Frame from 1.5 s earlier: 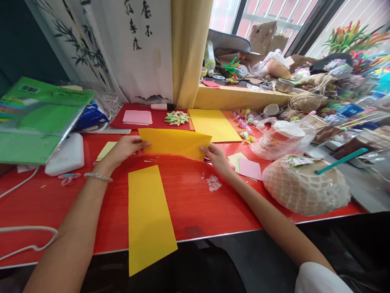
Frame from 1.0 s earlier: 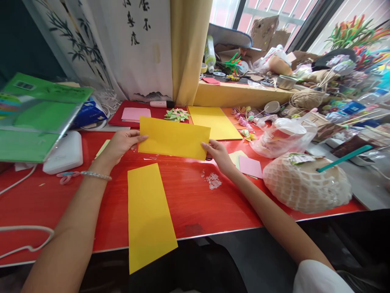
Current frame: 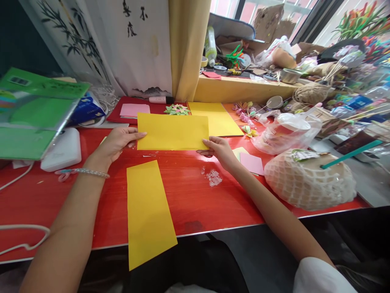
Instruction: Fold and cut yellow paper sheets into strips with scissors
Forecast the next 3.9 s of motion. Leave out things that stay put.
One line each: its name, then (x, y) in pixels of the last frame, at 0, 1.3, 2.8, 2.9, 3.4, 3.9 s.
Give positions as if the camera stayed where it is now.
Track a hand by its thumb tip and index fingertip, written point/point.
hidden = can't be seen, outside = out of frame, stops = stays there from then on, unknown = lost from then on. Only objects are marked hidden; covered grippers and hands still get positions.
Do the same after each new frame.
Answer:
yellow paper sheet: (173, 132) (172, 133) (178, 138) (179, 138) (178, 137) (176, 133)
left hand: (148, 134)/(141, 139) (147, 135)/(143, 137) (154, 137)/(149, 137) stops
right hand: (202, 140)/(200, 141) (201, 143)/(199, 142) (209, 134)/(211, 141) (209, 134)/(211, 141) (209, 135)/(208, 140) (205, 140)/(205, 142)

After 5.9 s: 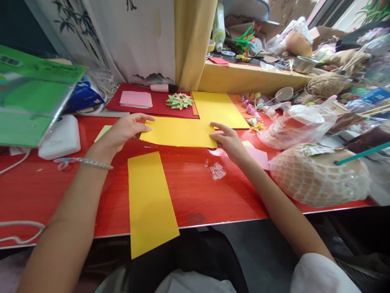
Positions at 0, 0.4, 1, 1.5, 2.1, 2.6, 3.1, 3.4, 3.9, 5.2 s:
yellow paper sheet: (179, 132) (188, 129) (186, 126) (184, 123) (182, 129) (181, 128) (181, 128) (181, 129) (183, 120) (177, 125)
yellow paper sheet: (151, 203) (151, 203) (190, 125) (182, 128) (181, 131) (180, 130) (180, 129) (180, 129) (183, 123) (177, 128)
left hand: (154, 130)/(155, 121) (149, 148)/(144, 143) (152, 115)/(149, 114) (157, 124)/(152, 130) (151, 131)/(151, 130) (154, 128)/(148, 133) (157, 129)/(148, 134) (156, 128)/(147, 134) (157, 121)/(154, 120) unknown
right hand: (211, 135)/(211, 124) (214, 134)/(213, 133) (212, 132)/(211, 132) (210, 135)/(209, 133) (209, 136)/(206, 135) (209, 136)/(207, 135) (210, 135)/(208, 135) (209, 135)/(207, 135) (212, 130)/(209, 128) (205, 138)/(209, 145)

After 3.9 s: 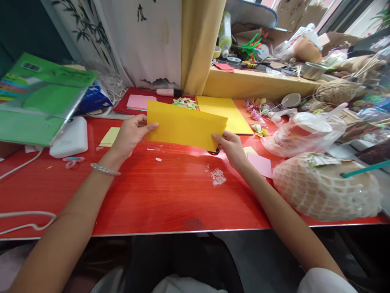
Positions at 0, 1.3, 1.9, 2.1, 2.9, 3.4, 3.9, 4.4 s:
yellow paper sheet: (185, 125) (179, 129) (180, 137) (180, 136) (181, 132) (181, 132) (180, 128) (188, 175)
yellow paper sheet: (185, 128) (179, 132) (180, 138) (180, 138) (181, 135) (181, 135) (179, 131) (187, 176)
right hand: (213, 135)/(210, 133) (206, 143)/(210, 149) (208, 145)/(221, 147) (208, 145)/(222, 147) (208, 142)/(211, 147) (207, 145)/(207, 148) (206, 150)/(212, 154) (197, 156)/(196, 165)

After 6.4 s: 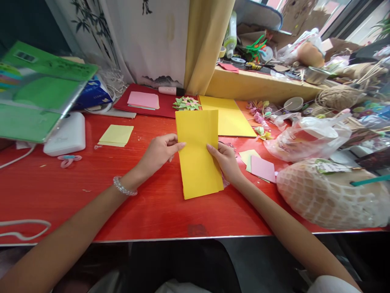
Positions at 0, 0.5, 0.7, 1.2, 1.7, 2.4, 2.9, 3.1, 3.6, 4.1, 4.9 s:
yellow paper sheet: (199, 153) (197, 155) (195, 162) (194, 164) (196, 165) (200, 148) (180, 124) (173, 113) (160, 94) (147, 75) (139, 60)
yellow paper sheet: (198, 154) (196, 156) (194, 162) (193, 165) (196, 166) (199, 148) (179, 124) (172, 113) (159, 94) (145, 75) (138, 60)
black-handled scissors: (219, 146) (219, 146) (219, 146) (219, 146) (219, 146) (217, 146) (215, 146) (215, 146) (219, 155) (210, 151) (210, 160)
left hand: (187, 143)/(184, 148) (184, 139)/(184, 134) (180, 134)/(183, 130) (179, 136)/(185, 132) (183, 146)/(196, 149) (194, 152)/(193, 153) (180, 138)/(179, 138) (173, 130)/(173, 129) (167, 119)/(165, 115) (158, 110)/(157, 105) (160, 112)/(159, 111)
right hand: (209, 145)/(203, 147) (207, 148)/(202, 150) (204, 151)/(199, 153) (203, 152)/(198, 152) (210, 151)/(206, 154) (210, 144)/(205, 146) (218, 143)/(215, 141) (216, 150)/(216, 141) (220, 160)/(218, 154) (203, 165)/(198, 146) (206, 167)/(191, 155)

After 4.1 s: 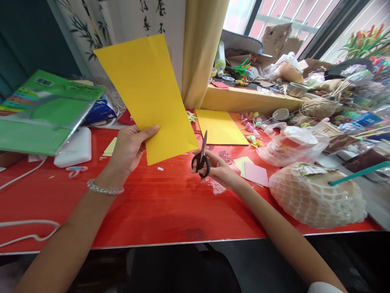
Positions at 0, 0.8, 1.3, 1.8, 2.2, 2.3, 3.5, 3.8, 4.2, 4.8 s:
yellow paper sheet: (151, 99) (146, 90) (145, 89) (145, 91) (145, 92) (145, 92) (154, 102) (158, 108) (158, 108) (163, 112)
yellow paper sheet: (150, 99) (145, 90) (144, 89) (144, 91) (144, 92) (144, 92) (152, 102) (157, 108) (157, 108) (162, 112)
left hand: (160, 126)/(158, 122) (161, 128)/(161, 127) (161, 128)/(161, 124) (160, 128)/(160, 125) (161, 128)/(161, 126) (161, 129)/(161, 126) (164, 131)/(165, 128) (166, 134)/(167, 129) (167, 134)/(167, 130) (169, 136)/(170, 132)
right hand: (200, 172)/(195, 155) (201, 173)/(189, 163) (198, 170)/(190, 164) (200, 171)/(191, 166) (199, 169)/(191, 166) (199, 168)/(192, 167) (196, 167)/(192, 168) (198, 166)/(190, 166) (197, 167)/(191, 168) (197, 166)/(193, 170)

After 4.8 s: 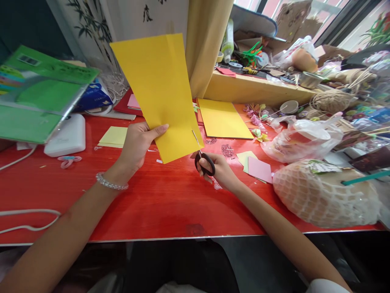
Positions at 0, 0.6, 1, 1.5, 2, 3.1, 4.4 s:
yellow paper sheet: (161, 97) (165, 102) (166, 104) (166, 105) (169, 109) (177, 117) (177, 119)
yellow paper sheet: (160, 97) (164, 102) (165, 104) (165, 105) (168, 109) (176, 117) (176, 119)
left hand: (169, 125)/(169, 121) (171, 127)/(172, 124) (172, 129)/(173, 125) (173, 129)/(174, 126) (175, 130)/(176, 127) (181, 136)/(182, 134) (180, 137)/(181, 133)
right hand: (199, 159)/(194, 164) (200, 158)/(201, 169) (201, 156)/(201, 168) (200, 155)/(202, 168) (201, 155)/(203, 167) (204, 152)/(204, 164) (203, 153)/(206, 165)

